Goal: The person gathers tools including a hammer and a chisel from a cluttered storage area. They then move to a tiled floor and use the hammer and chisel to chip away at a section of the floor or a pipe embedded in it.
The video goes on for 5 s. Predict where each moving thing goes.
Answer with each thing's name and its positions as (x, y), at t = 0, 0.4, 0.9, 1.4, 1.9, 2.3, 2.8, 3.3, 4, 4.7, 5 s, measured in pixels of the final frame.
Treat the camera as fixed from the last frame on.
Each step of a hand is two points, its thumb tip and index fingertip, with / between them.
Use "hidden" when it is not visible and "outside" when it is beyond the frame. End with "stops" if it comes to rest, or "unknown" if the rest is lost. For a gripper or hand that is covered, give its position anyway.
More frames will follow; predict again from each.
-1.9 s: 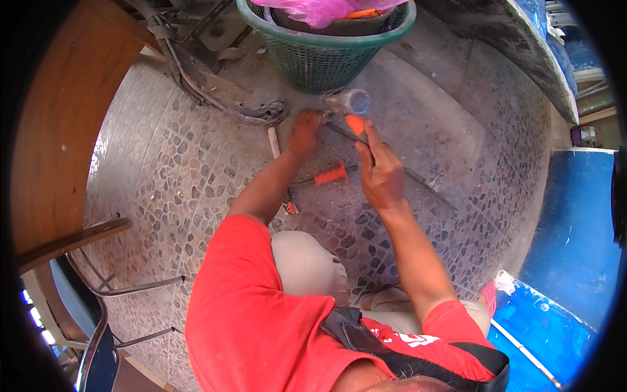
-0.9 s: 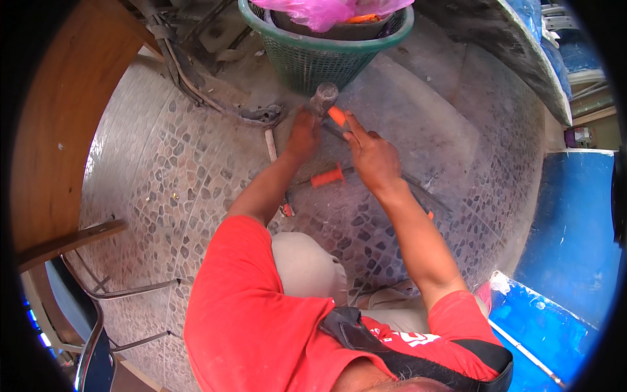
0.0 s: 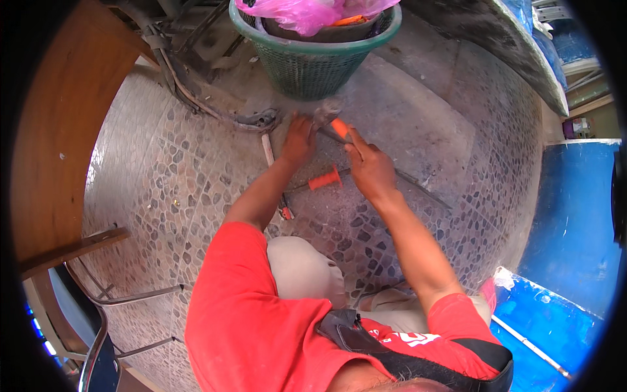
sledge hammer with orange and black handle: (355, 143) (377, 185) (374, 210) (377, 210) (374, 209) (373, 208) (372, 208) (375, 209) (372, 208) (362, 174) (352, 165)
long thin metal bolt: hidden (300, 116) hidden hidden hidden hidden hidden (297, 95) (289, 123) stops
small metal latch piece: hidden (316, 125) (310, 132) (320, 140) (320, 149) (304, 121) (305, 124) (309, 127) (309, 127) (315, 129) (314, 129)
left hand: (316, 127)/(314, 120) (307, 117)/(306, 117) (307, 137)/(305, 121) (314, 150)/(316, 136) (317, 159)/(315, 147) (306, 128)/(302, 114) (307, 135)/(301, 119) (297, 104)/(298, 100) (298, 121)/(296, 119) (303, 133)/(308, 126) (303, 134)/(307, 127)
right hand: (349, 147)/(352, 128) (371, 178)/(378, 166) (369, 203)/(374, 196) (372, 202)/(377, 196) (369, 203)/(372, 200) (369, 203)/(373, 201) (368, 202)/(372, 201) (368, 203)/(374, 200) (368, 203)/(371, 202) (354, 170)/(361, 160) (343, 161)/(354, 143)

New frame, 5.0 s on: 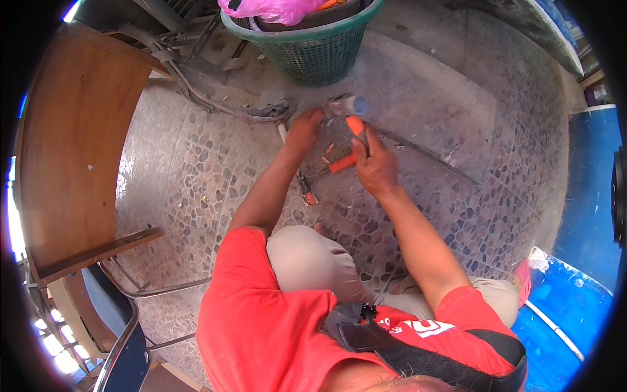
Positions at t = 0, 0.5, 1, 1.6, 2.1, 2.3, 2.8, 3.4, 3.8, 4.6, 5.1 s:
sledge hammer with orange and black handle: (364, 145) (375, 146) (379, 149) (373, 144) (369, 140) (355, 134) (349, 134) (369, 140) (380, 151) (378, 147) (364, 144)
long thin metal bolt: (302, 109) (302, 106) (313, 110) (312, 112) (312, 112) (315, 115) (313, 114) (311, 114) (305, 113) (324, 109) (322, 109)
left hand: (319, 122)/(322, 114) (312, 107)/(312, 104) (320, 110)/(319, 107) (319, 111)/(317, 108) (320, 112)/(317, 109) (322, 115)/(319, 112) (322, 121)/(324, 111) (318, 112)/(315, 109) (315, 110)/(313, 107) (319, 117)/(320, 113) (316, 121)/(324, 110)
right hand: (356, 142)/(364, 123) (365, 141)/(374, 125) (370, 143)/(378, 127) (365, 138)/(374, 121) (362, 136)/(371, 117) (351, 134)/(357, 111) (343, 140)/(343, 115) (364, 141)/(371, 122) (372, 148)/(381, 133) (369, 145)/(378, 128) (355, 144)/(364, 126)

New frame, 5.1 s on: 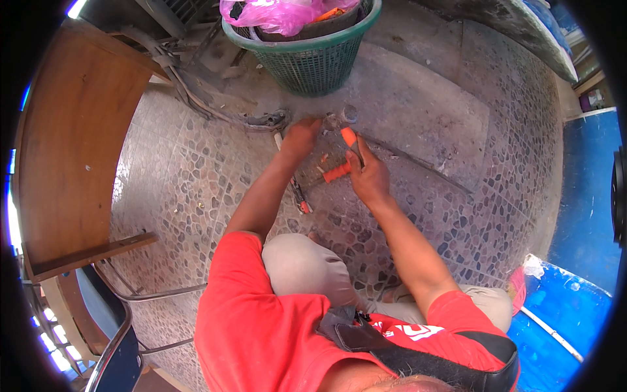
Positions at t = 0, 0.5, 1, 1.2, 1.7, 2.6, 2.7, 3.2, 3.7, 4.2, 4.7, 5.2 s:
sledge hammer with orange and black handle: (359, 154) (355, 151) (366, 162) (381, 178) (388, 194) (395, 196) (395, 196) (396, 204) stops
long thin metal bolt: (319, 119) (317, 120) (315, 120) (304, 117) (316, 121) (340, 130) (341, 131) (351, 137) (374, 146) (437, 113) (446, 136) (430, 125)
small metal latch piece: (321, 124) (321, 124) (321, 124) (321, 124) (312, 126) (355, 113) (356, 115) (368, 124) (384, 150) (395, 140) (392, 122) (330, 121)
left hand: (312, 130)/(320, 119) (312, 130)/(317, 123) (314, 124)/(315, 117) (308, 116)/(308, 111) (312, 130)/(306, 121) (340, 113)/(357, 122) (341, 114)/(357, 124) (353, 121)/(364, 136) (381, 163)/(379, 169) (379, 151)/(388, 135) (372, 139)/(380, 113) (338, 125)/(335, 115)
right hand: (350, 154)/(359, 136) (349, 152)/(357, 133) (356, 159)/(365, 144) (371, 169)/(381, 158) (379, 187)/(386, 180) (390, 183)/(395, 178) (389, 183)/(393, 179) (386, 161)/(388, 159) (376, 146)/(376, 142) (446, 126)/(446, 125) (459, 141)/(459, 133) (451, 120)/(441, 119)

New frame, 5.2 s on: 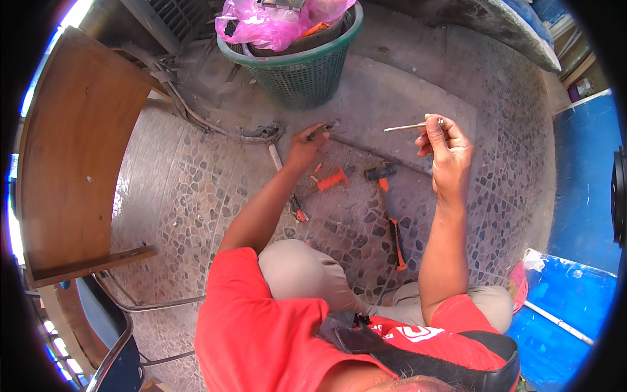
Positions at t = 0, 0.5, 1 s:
long thin metal bolt: (413, 125) (391, 134) (363, 148)
small metal latch piece: (321, 130) (317, 150) (320, 163)
left hand: (330, 134)/(327, 125) (326, 152)/(320, 146) (329, 163)/(320, 156)
right hand: (433, 119)/(424, 119) (403, 126)/(398, 128) (371, 141)/(371, 142)

